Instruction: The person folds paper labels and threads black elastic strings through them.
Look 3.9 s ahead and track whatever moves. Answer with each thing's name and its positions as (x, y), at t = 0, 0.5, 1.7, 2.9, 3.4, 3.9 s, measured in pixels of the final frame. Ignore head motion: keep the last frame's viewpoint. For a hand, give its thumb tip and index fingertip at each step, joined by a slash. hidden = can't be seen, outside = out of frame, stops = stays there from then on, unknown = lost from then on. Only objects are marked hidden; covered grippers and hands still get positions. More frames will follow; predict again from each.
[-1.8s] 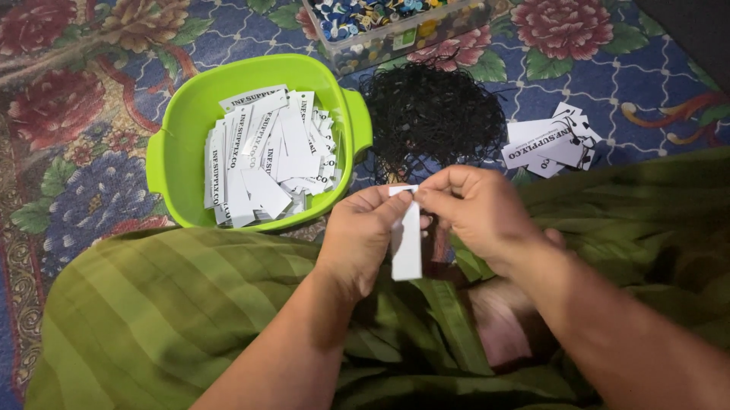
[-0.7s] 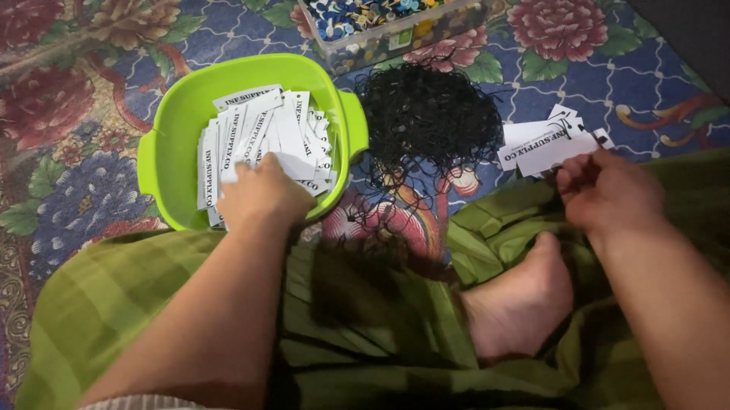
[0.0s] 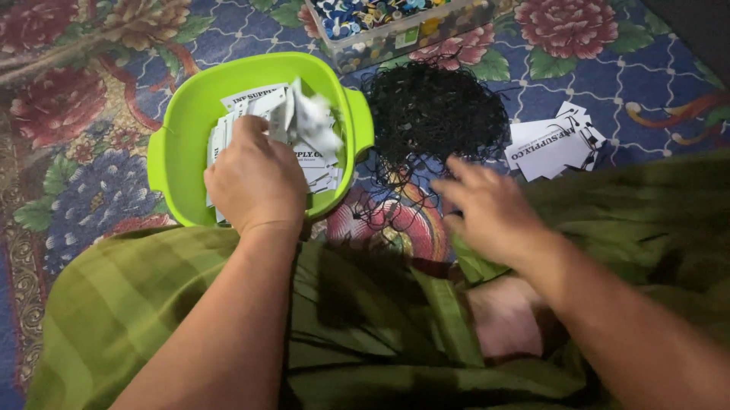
white printed paper label: hidden (264, 124) (398, 213) (398, 212) (395, 228) (403, 190)
left hand: (266, 146)/(263, 133) (260, 136)/(250, 120) (408, 224)/(418, 212) (410, 214)/(415, 219) (383, 186)/(408, 184) (382, 184)/(378, 184)
right hand: (451, 217)/(431, 187) (453, 203)/(442, 185) (443, 189)/(436, 195) (416, 221)/(390, 190) (435, 203)/(426, 212) (448, 194)/(443, 183)

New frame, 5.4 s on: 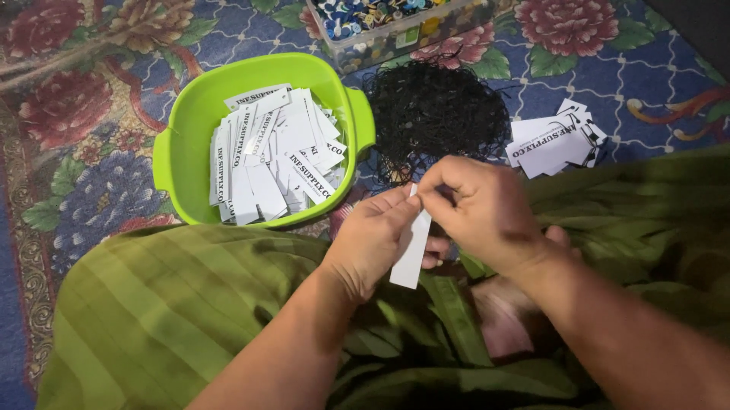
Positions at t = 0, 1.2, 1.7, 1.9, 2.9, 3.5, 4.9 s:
white printed paper label: (412, 239) (398, 238) (410, 245) (416, 243) (403, 244) (401, 228) (409, 227)
black elastic string: (415, 191) hidden hidden (404, 198) (409, 205) (418, 204) (425, 193)
left hand: (418, 198)/(434, 190) (400, 198)/(413, 188) (400, 197)/(406, 201) (395, 191)/(401, 196) (403, 190)/(404, 189) (408, 194)/(417, 202) (420, 193)/(422, 201)
right hand: (428, 197)/(419, 201) (424, 193)/(414, 195) (401, 211)/(392, 193) (405, 215)/(400, 196) (437, 179)/(430, 176) (427, 203)/(418, 208) (428, 188)/(423, 194)

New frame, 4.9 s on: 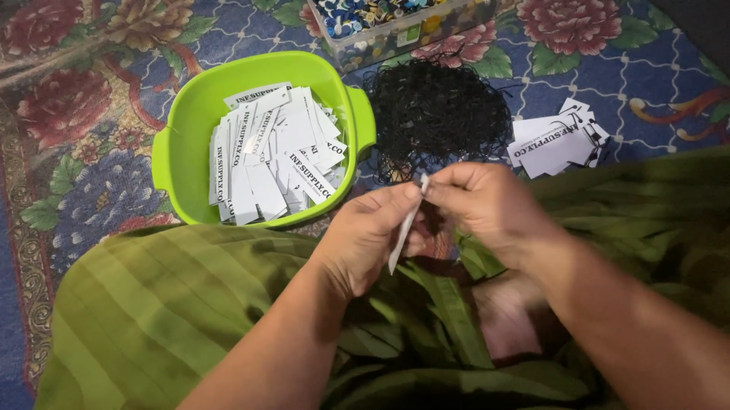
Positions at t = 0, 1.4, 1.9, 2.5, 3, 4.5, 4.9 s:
white printed paper label: (407, 225) (408, 221) (391, 229) (394, 227) (399, 208) (547, 159) (556, 146)
black elastic string: (423, 191) (421, 190) (399, 195) (399, 191) (402, 207) hidden hidden
left hand: (418, 192)/(420, 199) (413, 190)/(408, 184) (407, 200)/(397, 198) (404, 193)/(420, 201) (389, 179)/(400, 205) (324, 191)/(293, 160) (283, 181)/(285, 167)
right hand: (426, 186)/(421, 192) (428, 190)/(419, 195) (424, 198)/(418, 205) (415, 194)/(407, 199) (407, 212)/(406, 215) (585, 145)/(578, 140) (560, 148)/(584, 128)

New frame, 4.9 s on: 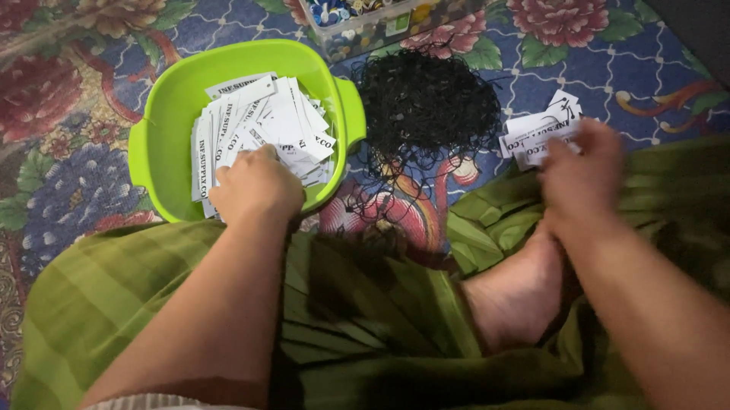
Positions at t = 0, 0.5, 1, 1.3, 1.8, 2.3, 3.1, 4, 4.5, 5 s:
white printed paper label: hidden (277, 128) (414, 229) (418, 217) (392, 190) (384, 194) (364, 190) (371, 208) (386, 233) (383, 218)
black elastic string: hidden hidden hidden hidden hidden (406, 206) (488, 156) (396, 207) (401, 215) (406, 199)
left hand: (273, 180)/(275, 165) (257, 118)/(253, 106) (412, 236)/(413, 207) (408, 239)/(412, 226) (413, 202)/(405, 196) (404, 210)/(393, 205) (389, 200)/(380, 200) (380, 173)/(386, 194) (397, 211)/(409, 205) (374, 193)/(366, 183)
right hand: (552, 145)/(576, 124) (449, 210)/(446, 192) (455, 194)/(446, 189) (475, 185)/(472, 186) (418, 212)/(406, 214) (420, 204)/(415, 211) (497, 161)/(494, 156) (406, 206)/(397, 203) (406, 209)/(409, 217) (415, 202)/(414, 205)

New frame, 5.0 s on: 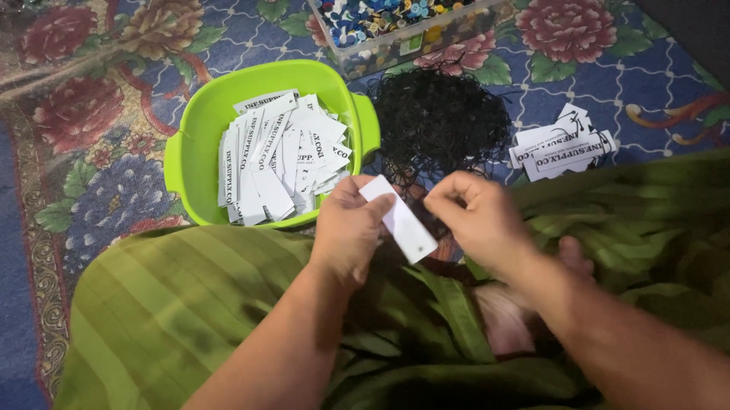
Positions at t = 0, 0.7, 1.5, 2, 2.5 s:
white printed paper label: (398, 219) (426, 207) (413, 248) (412, 227) (423, 240)
black elastic string: (421, 199) hidden hidden (434, 205) (419, 199)
left hand: (389, 194)/(382, 184) (421, 212)/(420, 215) (429, 225)/(439, 218) (420, 213)/(426, 195) (415, 203)/(421, 201)
right hand: (430, 202)/(429, 205) (453, 202)/(448, 200) (442, 216)/(442, 230) (445, 195)/(453, 205) (430, 200)/(433, 209)

